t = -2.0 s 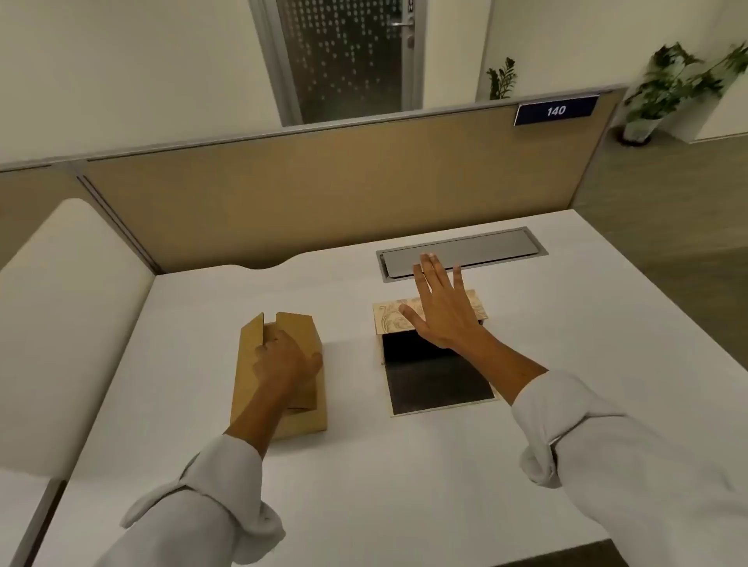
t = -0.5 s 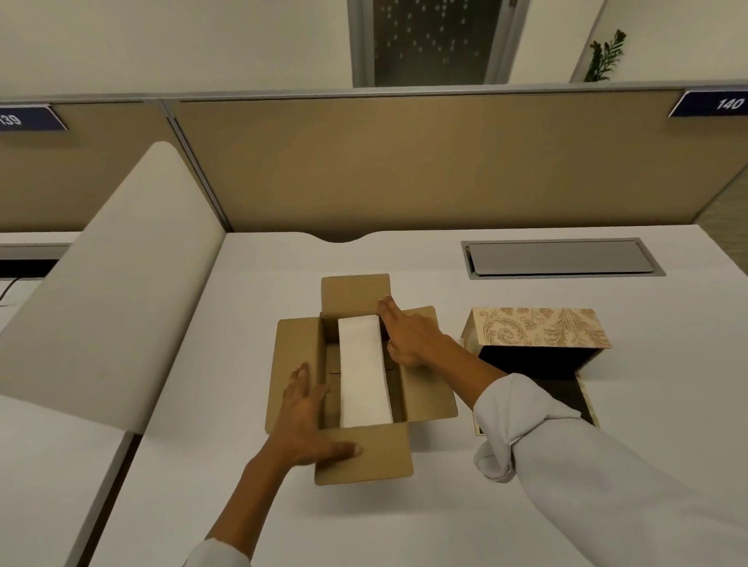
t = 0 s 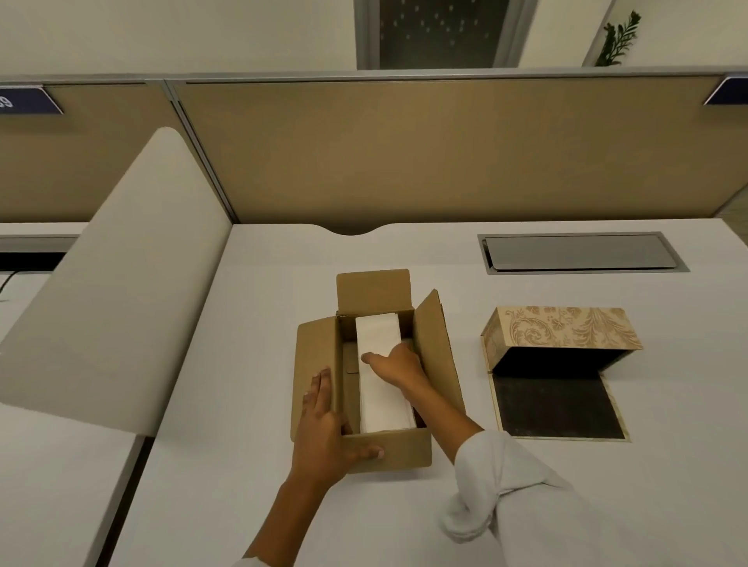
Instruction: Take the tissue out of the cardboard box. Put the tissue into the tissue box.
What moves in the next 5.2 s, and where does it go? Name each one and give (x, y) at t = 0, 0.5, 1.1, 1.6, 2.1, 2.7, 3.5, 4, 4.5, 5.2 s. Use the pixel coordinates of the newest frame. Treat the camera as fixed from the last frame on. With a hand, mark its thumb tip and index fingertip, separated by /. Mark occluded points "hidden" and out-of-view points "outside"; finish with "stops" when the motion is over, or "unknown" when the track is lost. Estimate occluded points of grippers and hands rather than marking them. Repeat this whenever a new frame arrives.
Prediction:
stack of white tissues: (383, 372) (381, 373) (376, 362) (420, 321) (516, 335) (612, 370) (613, 454) (608, 440) (583, 407) (574, 395)
left hand: (385, 448)/(353, 441) (383, 442)/(352, 439) (385, 444)/(338, 384) (396, 392)/(364, 345) (474, 344)/(443, 333) (542, 349)/(527, 352) (551, 388)/(547, 405) (518, 396)/(530, 410) (498, 363)/(503, 381) (501, 355)/(501, 371)
right hand: (363, 356)/(392, 348) (368, 367)/(383, 360) (353, 346)/(378, 340) (407, 286)/(408, 291) (504, 309)/(484, 310) (597, 346)/(586, 335) (652, 433)/(635, 431) (644, 403)/(626, 409) (618, 373)/(606, 381) (606, 364)/(599, 382)

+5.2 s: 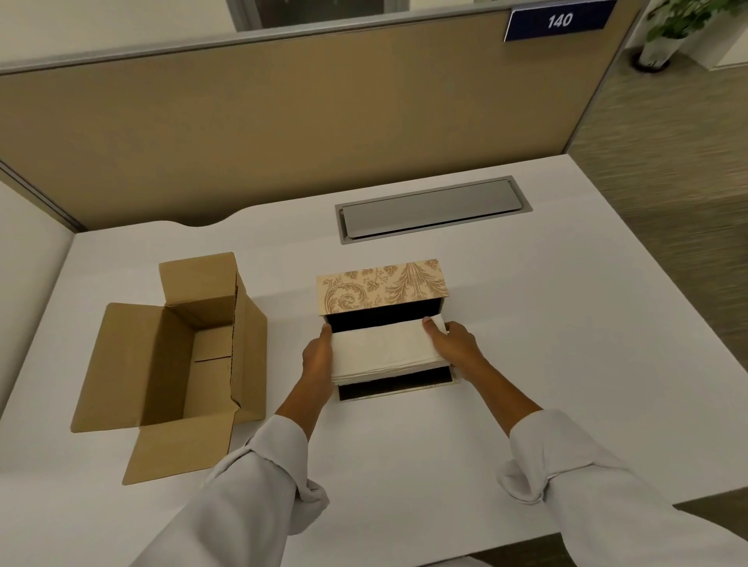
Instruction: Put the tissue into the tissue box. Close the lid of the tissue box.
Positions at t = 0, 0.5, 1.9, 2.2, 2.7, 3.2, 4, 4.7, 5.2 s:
stack of white tissues: (388, 351) (387, 351) (387, 354) (391, 352) (392, 365) (392, 369) hidden hidden hidden
beige floral tissue box: (383, 299) (383, 299) (383, 299) (381, 302) (387, 326) (390, 331) (385, 345) (394, 356) (391, 356)
left hand: (328, 324)/(338, 338) (325, 325)/(336, 341) (414, 388)/(415, 352) (414, 389)/(415, 352) (412, 391)/(413, 352) (414, 393)/(413, 351) (424, 412)/(402, 354) (415, 440)/(405, 376) (414, 447)/(403, 381)
right hand: (425, 315)/(432, 332) (425, 321)/(440, 327) (430, 325)/(458, 313) (363, 271)/(372, 253) (343, 290)/(380, 309) (347, 301)/(369, 324) (326, 305)/(381, 342) (363, 317)/(390, 346) (436, 379)/(432, 320)

